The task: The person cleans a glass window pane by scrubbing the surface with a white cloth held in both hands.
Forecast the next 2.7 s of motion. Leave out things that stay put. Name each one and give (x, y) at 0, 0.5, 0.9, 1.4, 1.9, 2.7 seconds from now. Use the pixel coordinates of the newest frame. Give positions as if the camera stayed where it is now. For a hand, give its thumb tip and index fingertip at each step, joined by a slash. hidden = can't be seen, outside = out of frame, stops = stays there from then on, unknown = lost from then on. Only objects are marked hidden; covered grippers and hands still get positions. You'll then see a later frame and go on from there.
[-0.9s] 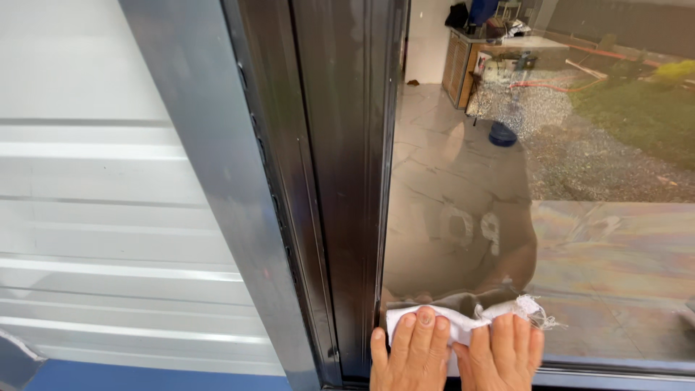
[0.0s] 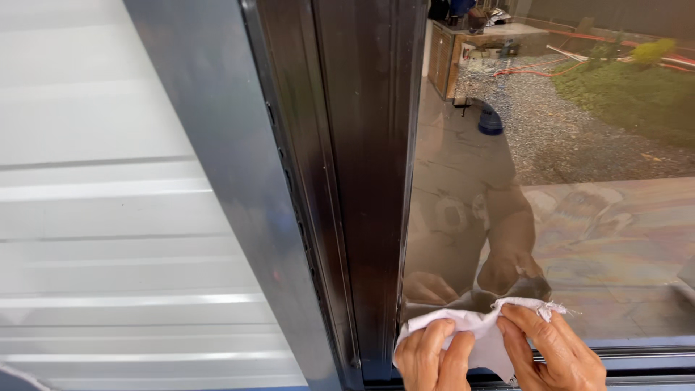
white cloth: (480, 331) (472, 323) (473, 321) (468, 324) (502, 325) (480, 319)
right hand: (506, 308)/(504, 310) (512, 314)/(506, 314) (607, 390)/(579, 354) (504, 357)/(528, 342) (586, 314)/(556, 286) (530, 333)/(552, 307)

